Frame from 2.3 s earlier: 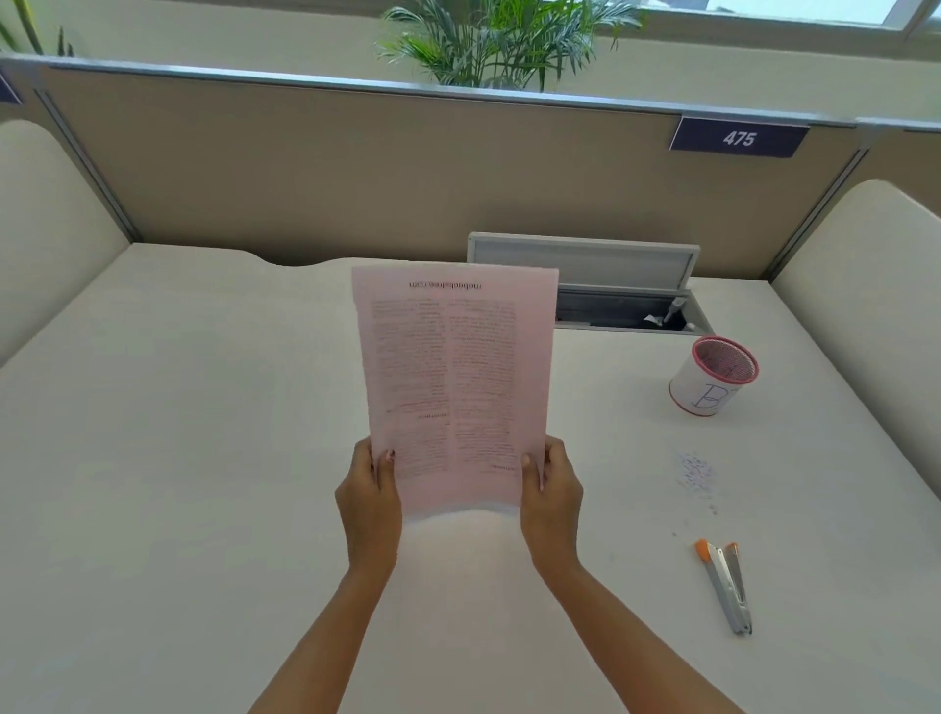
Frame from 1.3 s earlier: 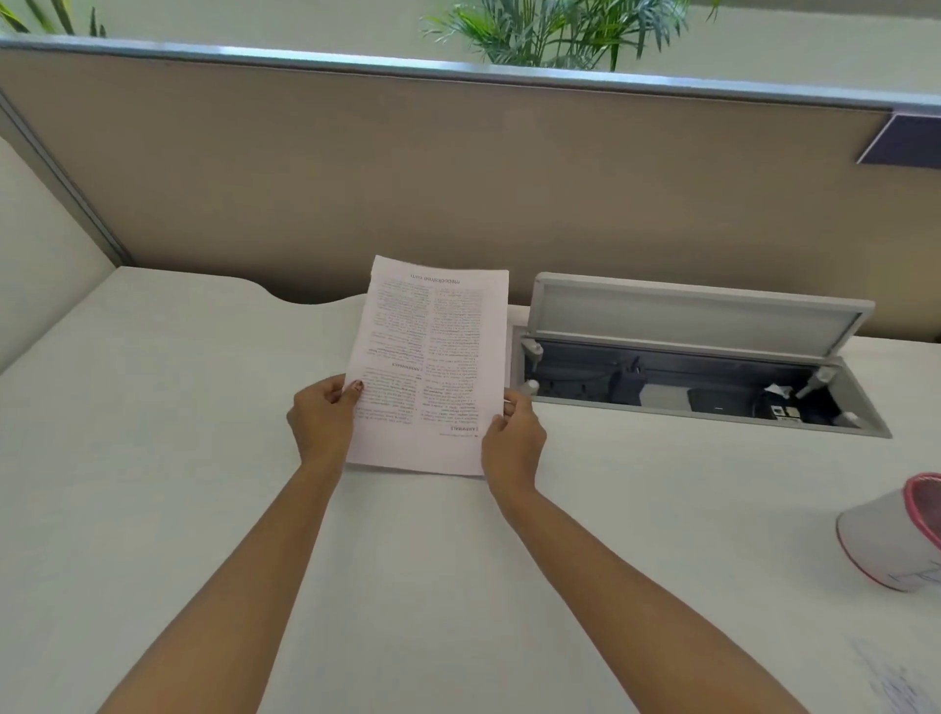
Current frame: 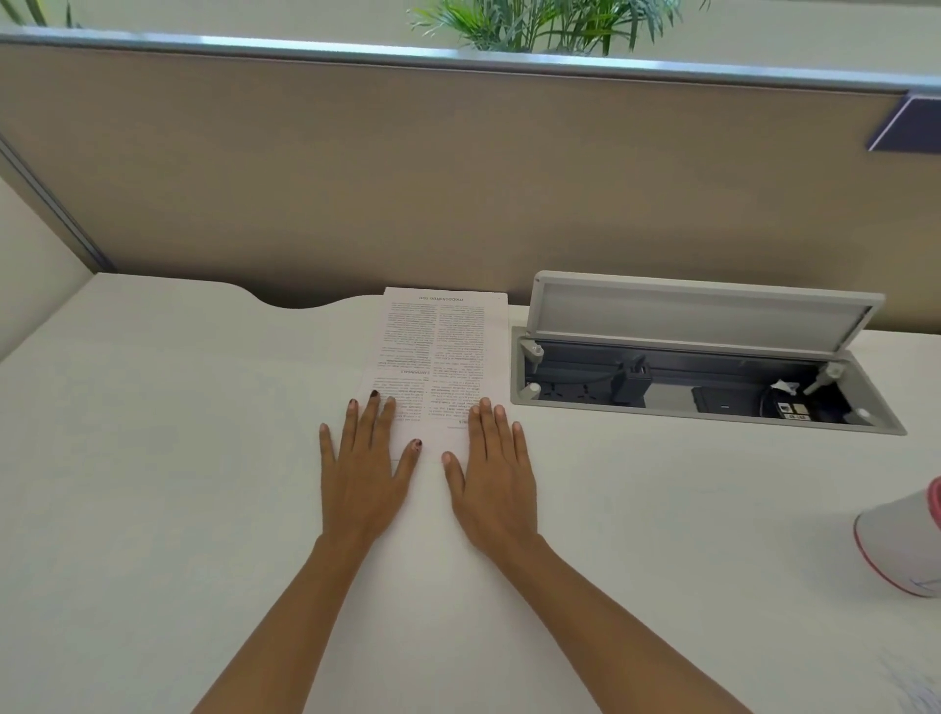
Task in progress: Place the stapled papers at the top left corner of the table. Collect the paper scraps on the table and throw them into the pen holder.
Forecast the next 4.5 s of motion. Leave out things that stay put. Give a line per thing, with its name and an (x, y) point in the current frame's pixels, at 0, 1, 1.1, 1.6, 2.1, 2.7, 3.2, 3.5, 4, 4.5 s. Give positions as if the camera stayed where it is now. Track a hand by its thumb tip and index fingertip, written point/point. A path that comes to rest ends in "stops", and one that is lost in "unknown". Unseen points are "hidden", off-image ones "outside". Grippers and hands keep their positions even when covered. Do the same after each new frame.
small paper scraps: (917, 692) (917, 692) (917, 692) (917, 692) (917, 692) (917, 692) (917, 692) (917, 693) (886, 655) (898, 654)
left hand: (412, 443)/(384, 401) outside/(471, 662) outside/(488, 702) outside outside outside outside outside outside/(542, 690) outside/(546, 690)
right hand: (452, 450)/(480, 406) outside outside outside outside outside outside (853, 709)/outside (878, 675)/outside (889, 674)/outside

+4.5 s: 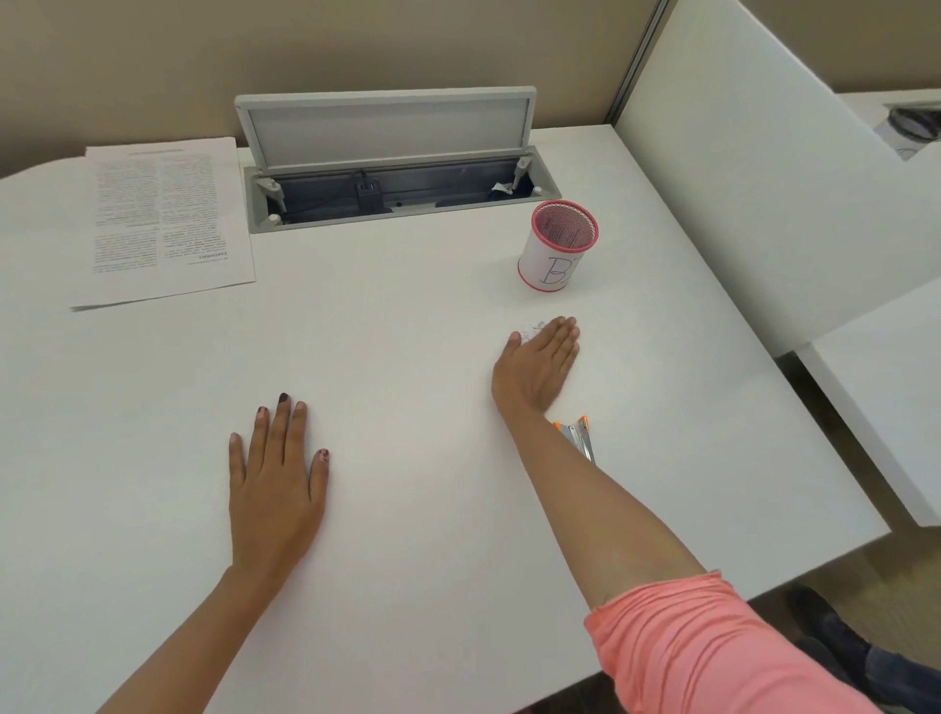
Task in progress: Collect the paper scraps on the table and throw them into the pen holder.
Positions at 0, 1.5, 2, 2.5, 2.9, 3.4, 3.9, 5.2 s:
small paper scraps: (538, 328) hidden (502, 389) stops
left hand: (316, 453)/(295, 409) (315, 456)/(306, 414) (361, 432)/(350, 395) (366, 425)/(343, 379) stops
right hand: (522, 335)/(569, 322) (506, 428)/(484, 415) (518, 373)/(509, 367) (576, 228)/(583, 220) (597, 201)/(578, 197) (548, 331)/(576, 314) (480, 345)/(517, 326) (442, 411)/(479, 368)

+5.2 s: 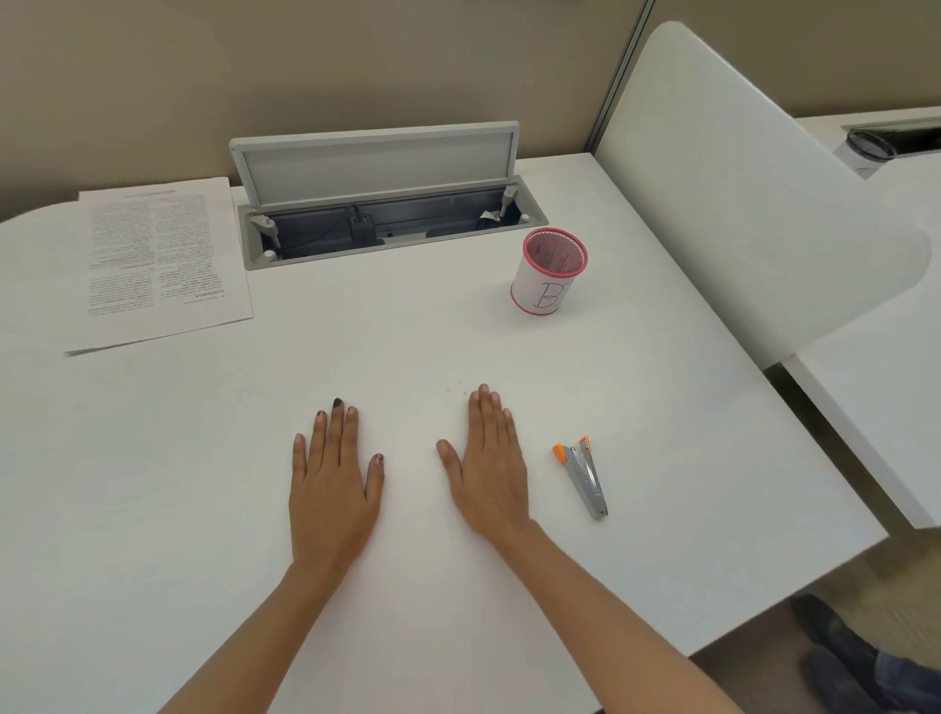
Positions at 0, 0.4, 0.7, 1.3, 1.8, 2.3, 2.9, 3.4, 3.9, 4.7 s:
small paper scraps: (502, 414) (502, 414) (502, 414) (502, 414) (502, 414) (502, 414) (502, 414) hidden hidden (458, 458)
right hand: (445, 438)/(479, 394) (432, 399)/(447, 364) (484, 443)/(451, 405) (519, 447)/(497, 451) (520, 360)/(525, 354) (591, 236)/(574, 225) (530, 340)/(515, 330) (479, 462)/(498, 424) (439, 445)/(441, 407) (435, 503)/(483, 454)

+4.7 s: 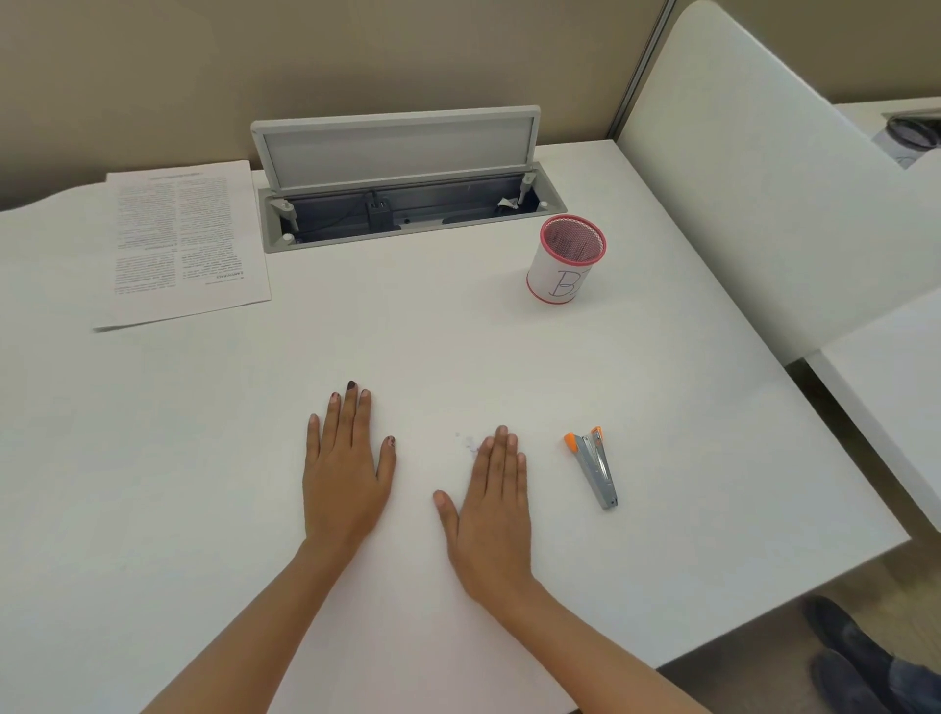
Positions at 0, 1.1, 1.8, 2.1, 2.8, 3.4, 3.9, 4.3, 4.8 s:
right hand: (445, 487)/(494, 441) (479, 442)/(462, 440) (577, 236)/(576, 226) (606, 218)/(585, 214) (563, 336)/(546, 297) (458, 432)/(445, 411) (500, 493)/(471, 472) (496, 456)/(470, 452) (516, 347)/(515, 343)

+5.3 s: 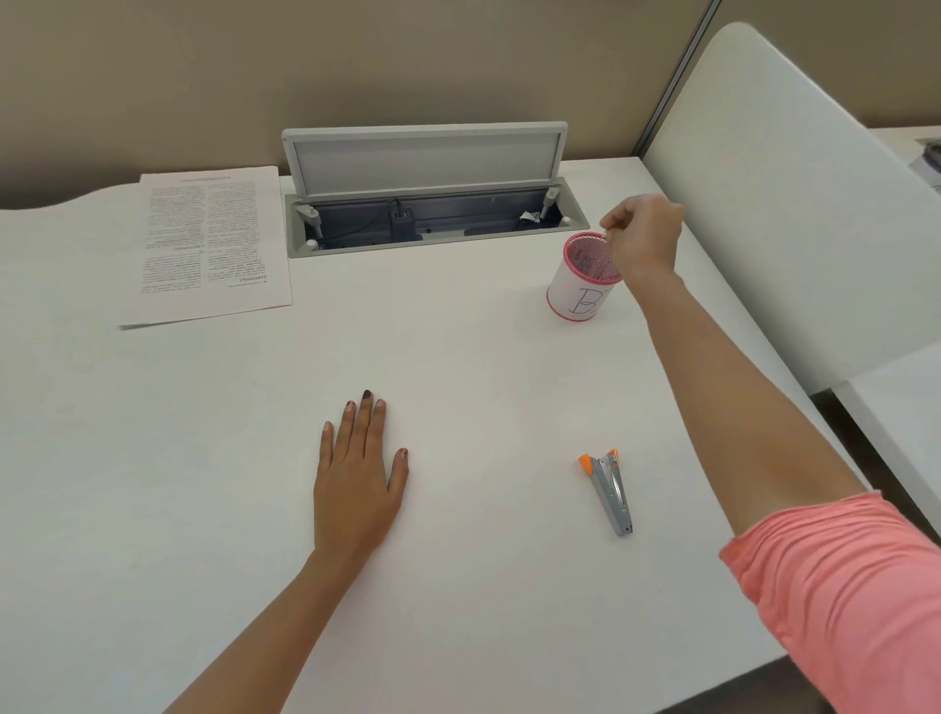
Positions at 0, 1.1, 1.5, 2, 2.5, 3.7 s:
right hand: (628, 232)/(606, 224) (615, 257)/(595, 245) (504, 470)/(496, 463) (494, 467)/(490, 474) (505, 472)/(504, 470) (614, 237)/(605, 229)

